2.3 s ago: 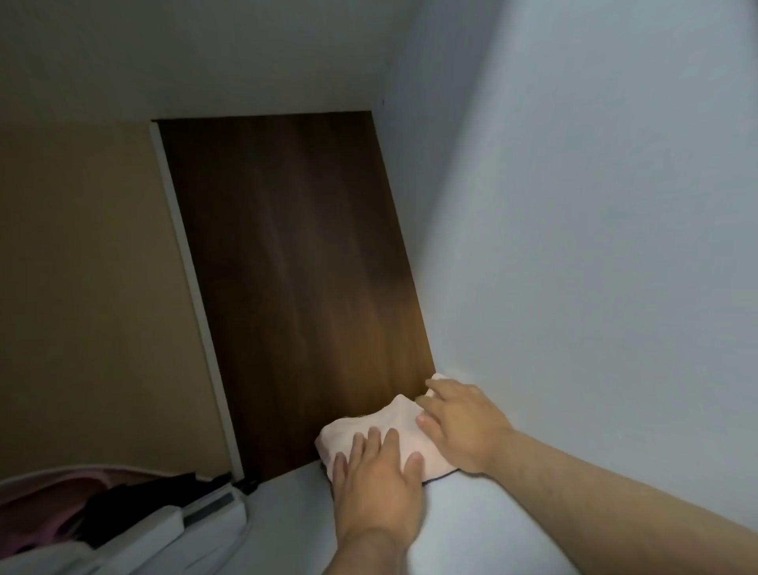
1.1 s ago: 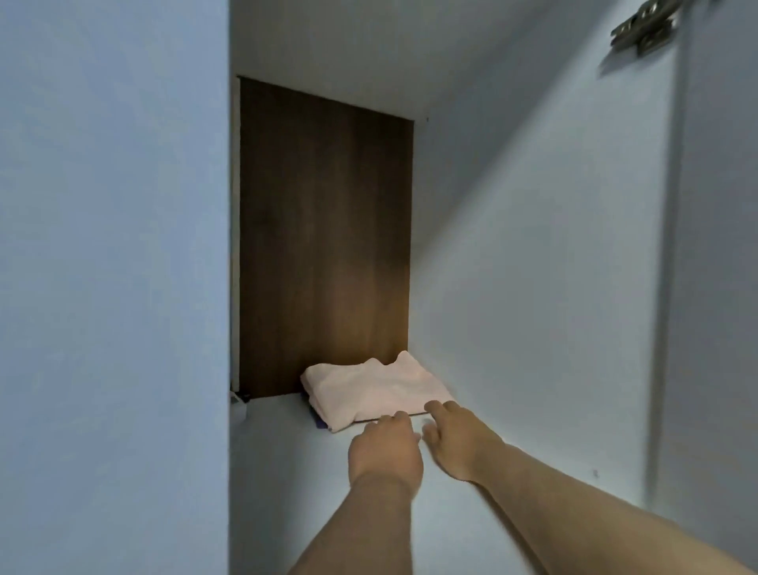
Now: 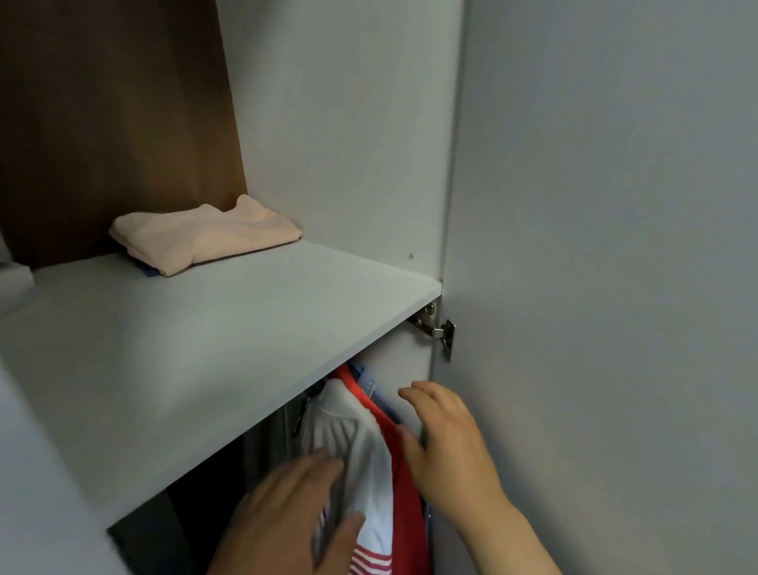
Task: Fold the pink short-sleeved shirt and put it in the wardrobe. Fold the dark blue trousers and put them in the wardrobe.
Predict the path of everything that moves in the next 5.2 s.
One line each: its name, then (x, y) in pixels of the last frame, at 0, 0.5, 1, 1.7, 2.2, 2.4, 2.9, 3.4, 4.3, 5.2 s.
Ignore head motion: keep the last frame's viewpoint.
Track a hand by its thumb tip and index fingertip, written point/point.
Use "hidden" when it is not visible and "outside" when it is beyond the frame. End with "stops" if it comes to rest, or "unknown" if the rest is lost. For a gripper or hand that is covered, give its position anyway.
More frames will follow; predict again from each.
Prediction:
left hand: (376, 495)/(348, 499) (344, 502)/(323, 505) outside/(333, 556) outside unknown
right hand: (404, 433)/(397, 396) (372, 472)/(371, 440) (378, 553)/(381, 516) outside outside unknown

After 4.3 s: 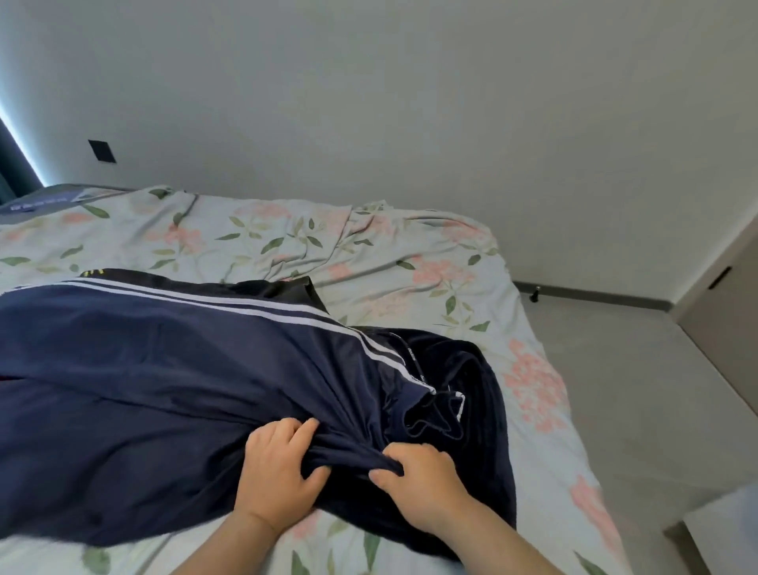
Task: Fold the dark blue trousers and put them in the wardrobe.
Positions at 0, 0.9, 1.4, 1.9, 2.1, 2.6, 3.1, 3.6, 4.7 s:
dark blue trousers with white side stripes: (201, 397) (323, 536) (310, 550) (347, 542) outside outside outside outside hidden
left hand: (322, 470)/(311, 431) outside outside outside outside outside outside unknown
right hand: (370, 468)/(391, 481) outside outside outside outside outside unknown

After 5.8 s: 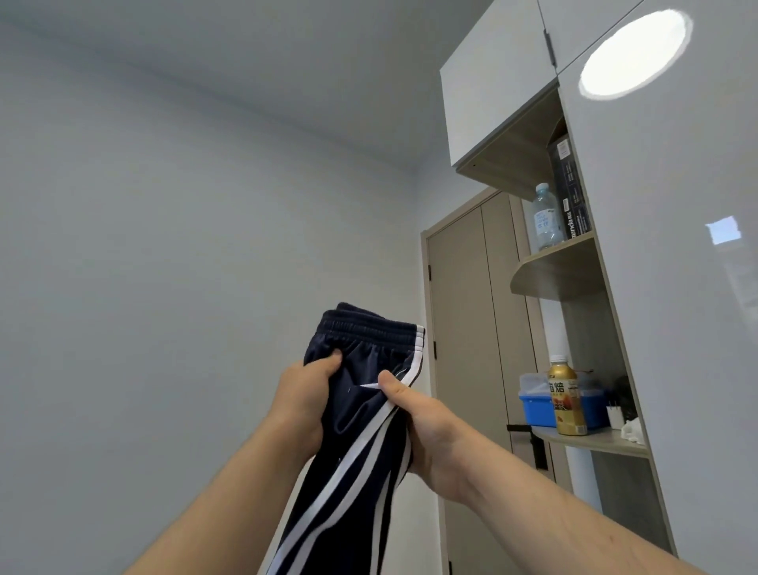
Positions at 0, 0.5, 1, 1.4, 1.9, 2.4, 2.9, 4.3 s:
dark blue trousers with white side stripes: (353, 456) (393, 439) (361, 471) (143, 452) outside outside outside outside
right hand: (375, 373)/(355, 407) (402, 357)/(393, 352) (441, 377)/(435, 372) (338, 438)/(331, 431) outside outside outside outside

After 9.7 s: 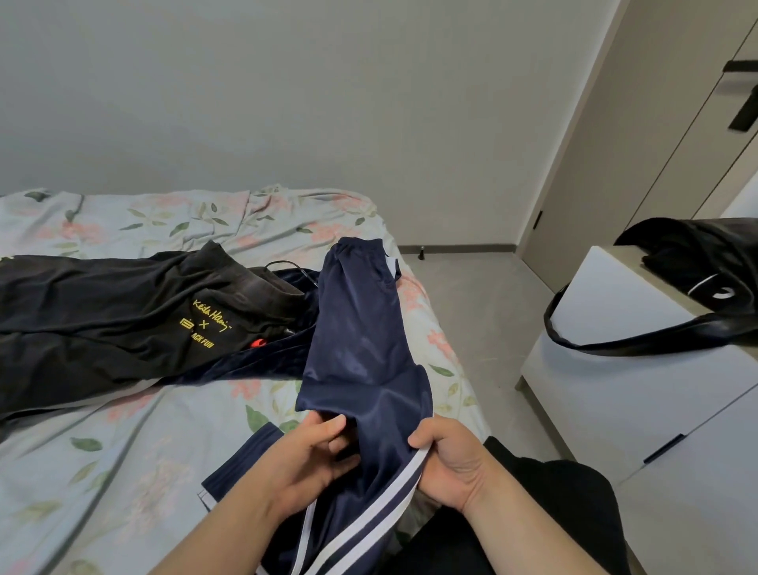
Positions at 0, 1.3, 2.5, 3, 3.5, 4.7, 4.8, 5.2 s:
dark blue trousers with white side stripes: (365, 403) (354, 306) (353, 339) (356, 348) (359, 351) (354, 339) stops
left hand: (355, 427)/(349, 409) (327, 263)/(324, 269) (328, 405)/(345, 407) (284, 406)/(294, 401) (311, 421)/(305, 428) (326, 300)/(316, 307) (324, 295)/(311, 303) (318, 287)/(318, 296)
right hand: (404, 442)/(368, 407) (393, 337)/(388, 334) (373, 421)/(372, 420) (408, 433)/(404, 427) (416, 421)/(420, 424) (407, 319)/(412, 322) (408, 318)/(414, 323) (384, 355)/(380, 368)

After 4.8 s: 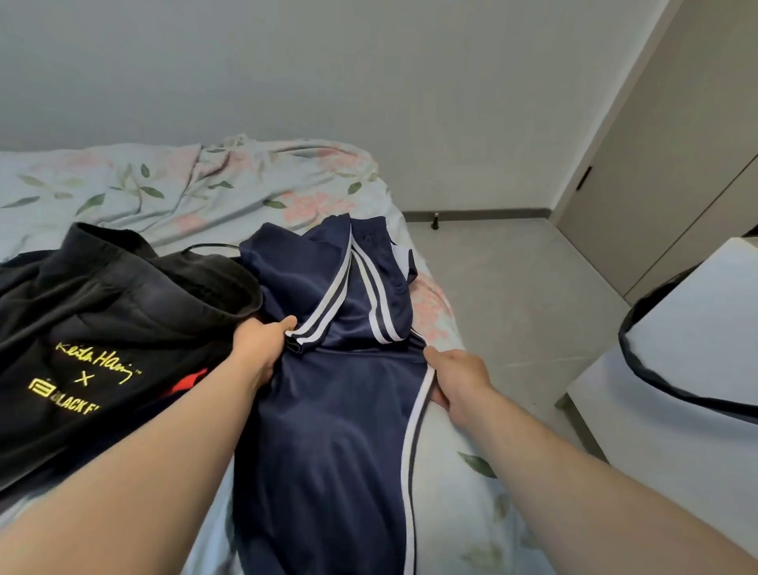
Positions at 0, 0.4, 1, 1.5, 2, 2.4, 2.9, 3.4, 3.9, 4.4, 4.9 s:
dark blue trousers with white side stripes: (335, 385) (331, 404) (329, 495) (329, 568) outside outside outside (339, 569) (339, 429) (346, 352) (336, 367)
left hand: (294, 316)/(277, 325) (277, 315)/(282, 324) outside outside outside outside outside outside (283, 423)/(270, 419) (338, 325)/(342, 317) (306, 478)/(292, 478)
right hand: (423, 354)/(433, 366) (386, 448)/(379, 456) outside outside outside outside outside outside (420, 510)/(411, 509) (387, 350)/(383, 321) (391, 366)/(388, 345)

